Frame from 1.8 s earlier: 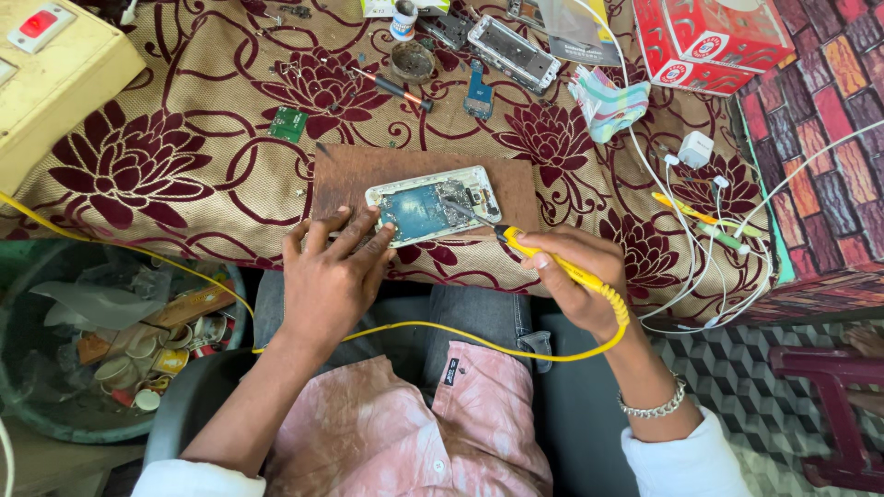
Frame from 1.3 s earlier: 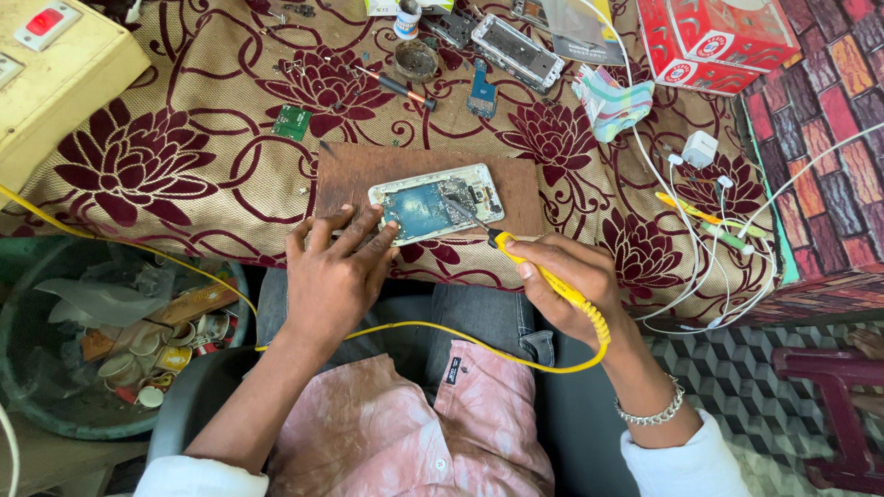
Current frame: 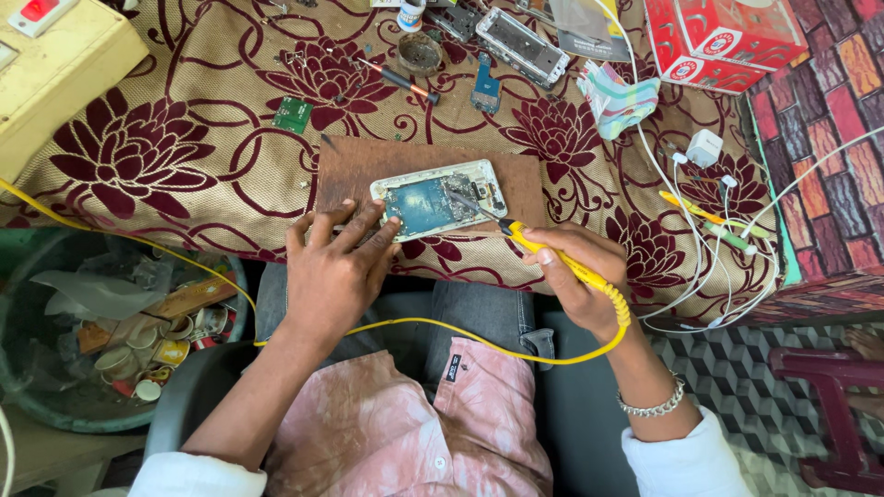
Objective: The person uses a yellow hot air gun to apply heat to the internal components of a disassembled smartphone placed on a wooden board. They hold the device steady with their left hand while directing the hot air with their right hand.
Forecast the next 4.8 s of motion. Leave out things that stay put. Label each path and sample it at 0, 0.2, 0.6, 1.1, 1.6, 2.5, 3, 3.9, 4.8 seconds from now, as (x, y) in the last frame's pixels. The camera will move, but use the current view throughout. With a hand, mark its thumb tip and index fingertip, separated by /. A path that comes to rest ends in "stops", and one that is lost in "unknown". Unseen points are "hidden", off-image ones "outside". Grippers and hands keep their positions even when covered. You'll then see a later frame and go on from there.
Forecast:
yellow soldering iron: (541, 246) (544, 243) (551, 230) (553, 218) (552, 219) (555, 219) stops
right hand: (543, 249)/(531, 232) (553, 246)/(540, 229) (557, 236)/(555, 217) (581, 213)/(551, 207) (557, 214)/(545, 207) (564, 215)/(549, 205) (563, 219)/(548, 208) (571, 214)/(551, 205) (575, 213)/(552, 209)

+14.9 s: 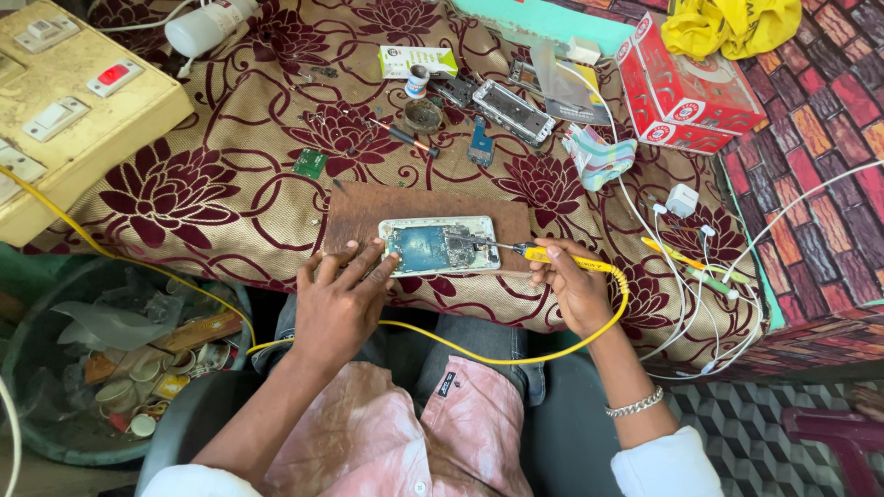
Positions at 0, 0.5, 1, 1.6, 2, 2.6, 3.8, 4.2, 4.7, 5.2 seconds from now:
right hand: (555, 249)/(537, 244) (552, 251)/(535, 243) (553, 251)/(537, 244) (550, 251)/(534, 244) (549, 251)/(532, 243) (581, 244)/(560, 250) (566, 249)/(551, 252) (564, 250)/(549, 253) (574, 245)/(555, 249) (564, 248)/(542, 254)

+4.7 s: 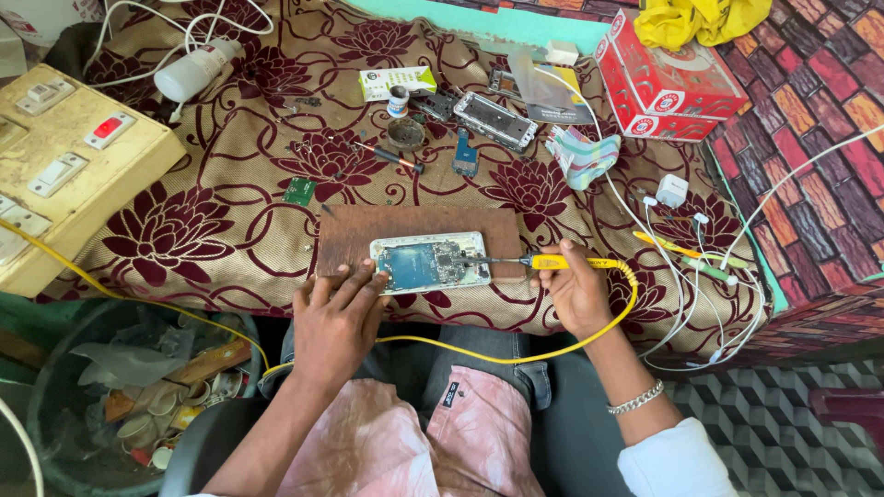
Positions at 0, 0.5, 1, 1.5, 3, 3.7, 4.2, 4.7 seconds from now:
yellow soldering iron: (551, 262) (542, 265) (541, 265) (542, 264) (541, 263) (532, 273) (541, 264) (544, 262)
right hand: (569, 244)/(550, 251) (557, 249)/(537, 256) (549, 252)/(536, 257) (549, 251)/(537, 258) (551, 249)/(537, 253) (533, 259)/(528, 267) (548, 249)/(540, 261) (555, 247)/(544, 253)

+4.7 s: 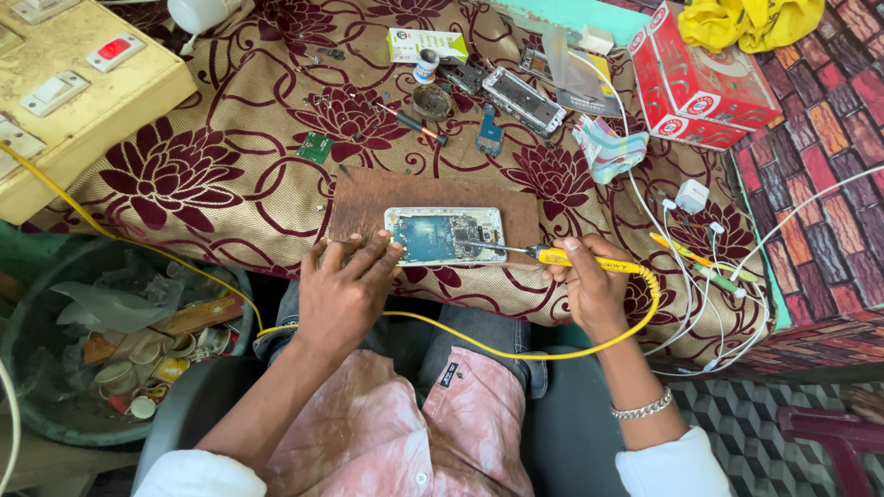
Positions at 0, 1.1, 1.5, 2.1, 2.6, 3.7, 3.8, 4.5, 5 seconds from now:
yellow soldering iron: (558, 257) (556, 250) (546, 258) stops
left hand: (395, 273)/(398, 245) (395, 274)/(398, 245) (393, 271)/(396, 244) (395, 271)/(397, 245) (395, 270)/(397, 244) (395, 266)/(395, 240) (395, 266)/(395, 240) (403, 266)/(391, 245) (412, 263)/(391, 240)
right hand: (572, 243)/(559, 248) (571, 234)/(561, 244) (556, 247)/(547, 256) (544, 249)/(543, 260) (548, 247)/(544, 260) (532, 266)/(531, 254) (532, 267)/(531, 255) stops

